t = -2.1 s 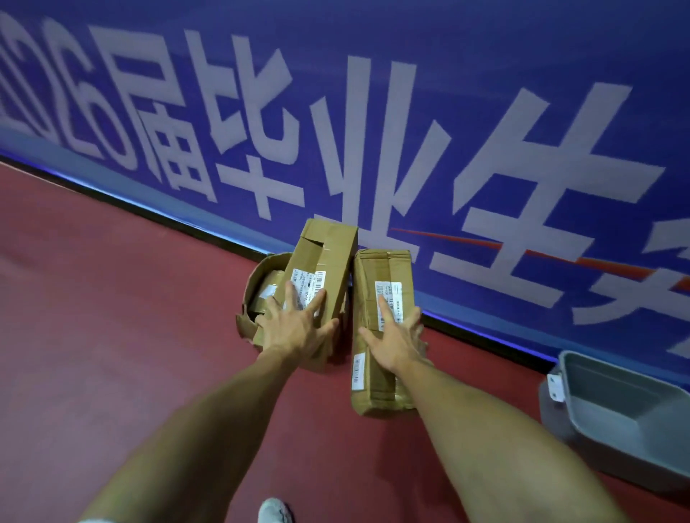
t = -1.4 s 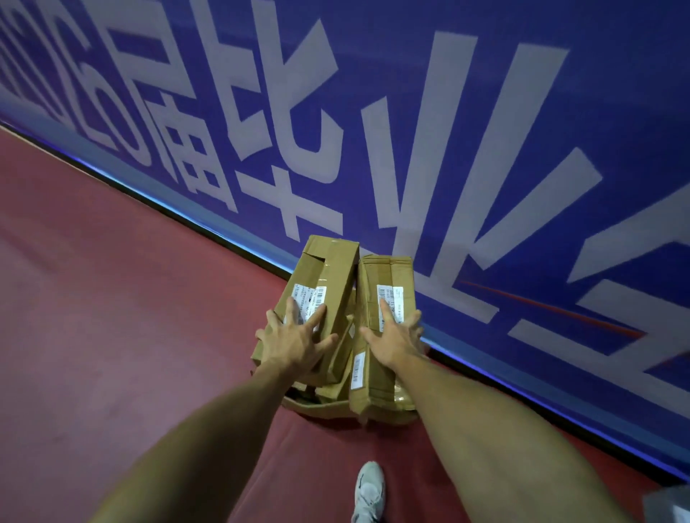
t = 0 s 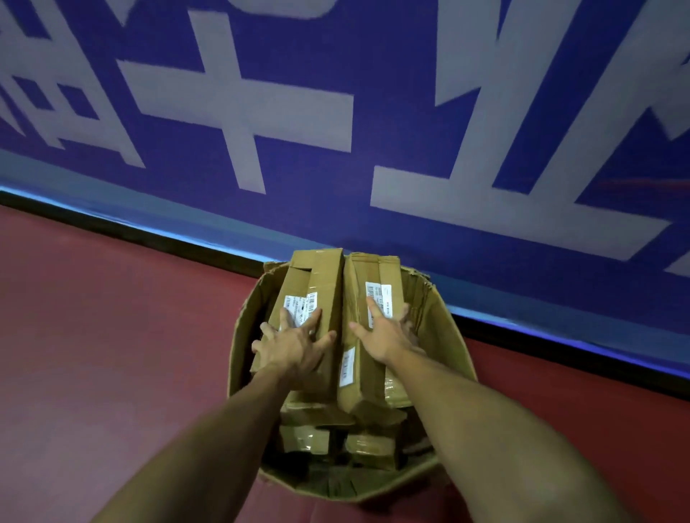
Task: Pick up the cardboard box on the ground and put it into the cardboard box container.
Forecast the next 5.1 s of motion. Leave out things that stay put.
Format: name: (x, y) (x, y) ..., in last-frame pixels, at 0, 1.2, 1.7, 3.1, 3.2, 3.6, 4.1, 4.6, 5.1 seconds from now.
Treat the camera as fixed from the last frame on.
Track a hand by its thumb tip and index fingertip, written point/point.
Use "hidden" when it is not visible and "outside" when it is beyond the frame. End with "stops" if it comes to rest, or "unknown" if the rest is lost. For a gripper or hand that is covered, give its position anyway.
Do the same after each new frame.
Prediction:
cardboard box with torn flap: (303, 318) (275, 345) (279, 344) hidden hidden hidden hidden hidden hidden
worn cardboard box with two labels: (373, 334) (388, 377) (395, 381) hidden hidden hidden hidden hidden hidden
left hand: (334, 332)/(317, 308) (345, 387)/(331, 343) (346, 364)/(327, 325) unknown
right hand: (353, 322)/(372, 294) (365, 360)/(388, 338) (378, 352)/(398, 323) unknown

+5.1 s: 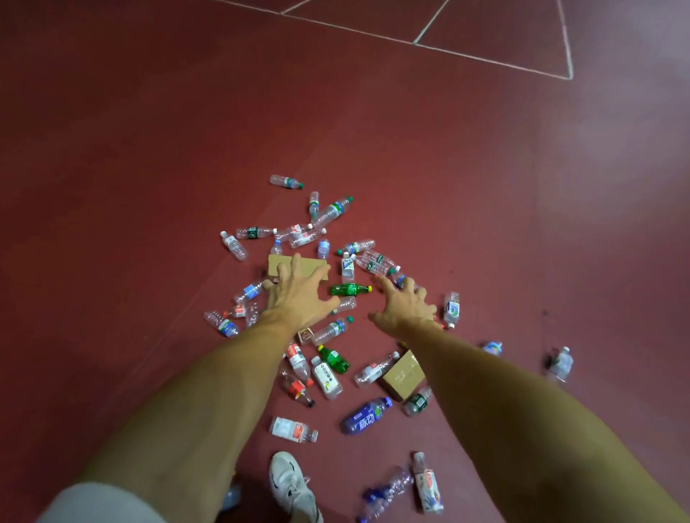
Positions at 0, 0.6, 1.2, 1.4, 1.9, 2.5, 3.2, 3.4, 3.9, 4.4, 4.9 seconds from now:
long plain cardboard box: (298, 269) (298, 269) (298, 269) (298, 269) (298, 269) (296, 268) (311, 268) (330, 277) (374, 314) (386, 322) (386, 321)
cardboard box with large white label: (404, 375) (404, 375) (404, 375) (404, 375) (404, 375) (404, 375) (404, 375) (404, 375) (404, 375) (410, 359) (411, 359)
left hand: (335, 296)/(326, 263) (335, 226)/(331, 202) (334, 182)/(325, 163) (329, 191)/(324, 172) (312, 261)/(314, 242) (299, 284)/(304, 266) (314, 281)/(316, 263) (335, 289)/(336, 271) (377, 328)/(382, 310) (388, 336)/(395, 317) (388, 336)/(395, 317)
right hand: (365, 313)/(378, 275) (351, 240)/(367, 217) (354, 194)/(362, 175) (347, 201)/(355, 184) (323, 265)/(333, 250) (314, 292)/(322, 279) (326, 294)/(335, 281) (343, 301)/(354, 288) (398, 342)/(413, 335) (397, 356)/(419, 354) (397, 356)/(423, 357)

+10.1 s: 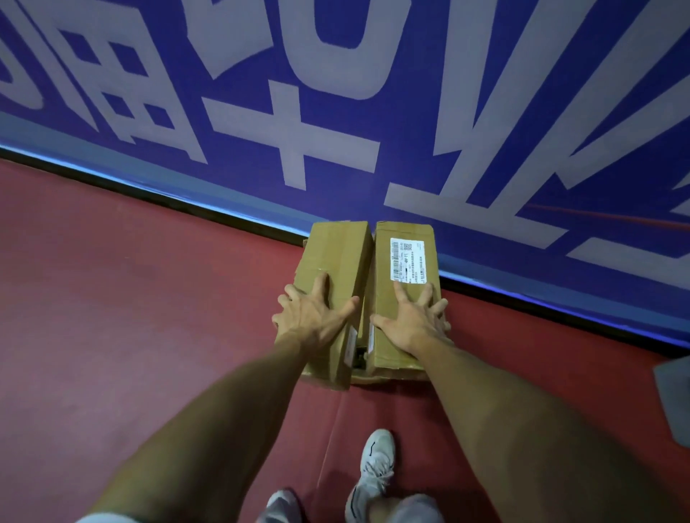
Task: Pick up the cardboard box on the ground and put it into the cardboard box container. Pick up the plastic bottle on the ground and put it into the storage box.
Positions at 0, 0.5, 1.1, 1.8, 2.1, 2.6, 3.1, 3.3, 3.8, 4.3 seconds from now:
long plain cardboard box: (327, 300) (348, 304) (353, 309) (353, 303) (353, 303) (353, 303) (353, 303) (353, 303) hidden hidden
cardboard box with large white label: (405, 299) (397, 309) (395, 320) (398, 309) (398, 309) (398, 309) (398, 309) hidden hidden hidden
left hand: (357, 297)/(324, 276) (371, 301)/(348, 285) (372, 309)/(354, 284) (401, 265)/(387, 234) (448, 243)/(440, 185) outside unknown
right hand: (372, 312)/(398, 277) (379, 314)/(395, 293) (379, 333)/(390, 307) (440, 287)/(452, 259) (508, 280)/(534, 235) outside unknown

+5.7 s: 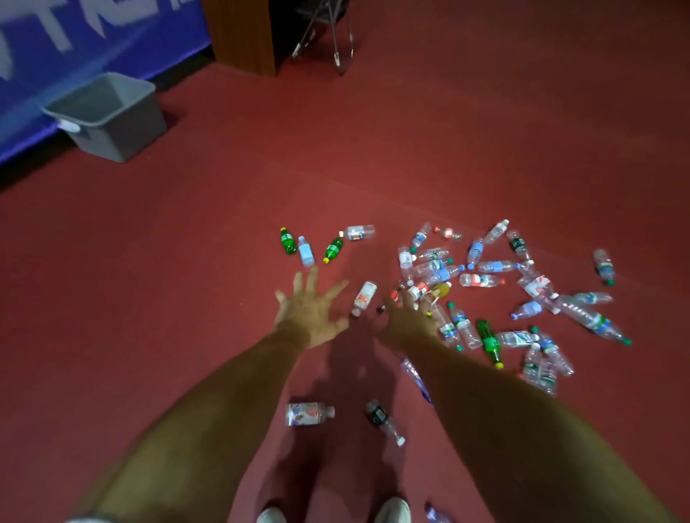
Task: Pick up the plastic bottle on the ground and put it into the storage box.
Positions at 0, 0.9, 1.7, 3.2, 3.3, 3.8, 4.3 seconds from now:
clear bottle with white and orange label: (309, 414) (309, 414) (327, 404) (332, 384) (334, 381) (336, 341) (246, 194)
clear bottle with dark green label and white cap: (384, 422) hidden (385, 428) (364, 394) (368, 384) (380, 344) (322, 180)
left hand: (348, 319)/(343, 277) (337, 414)/(337, 385) (337, 410)/(338, 389) (340, 390)/(340, 363) (343, 385)/(343, 358) (347, 343)/(349, 305) (252, 187)/(246, 145)
right hand: (370, 320)/(382, 295) (354, 408)/(364, 383) (361, 416)/(376, 395) (361, 400)/(362, 374) (365, 391)/(366, 364) (380, 343)/(382, 305) (317, 186)/(303, 136)

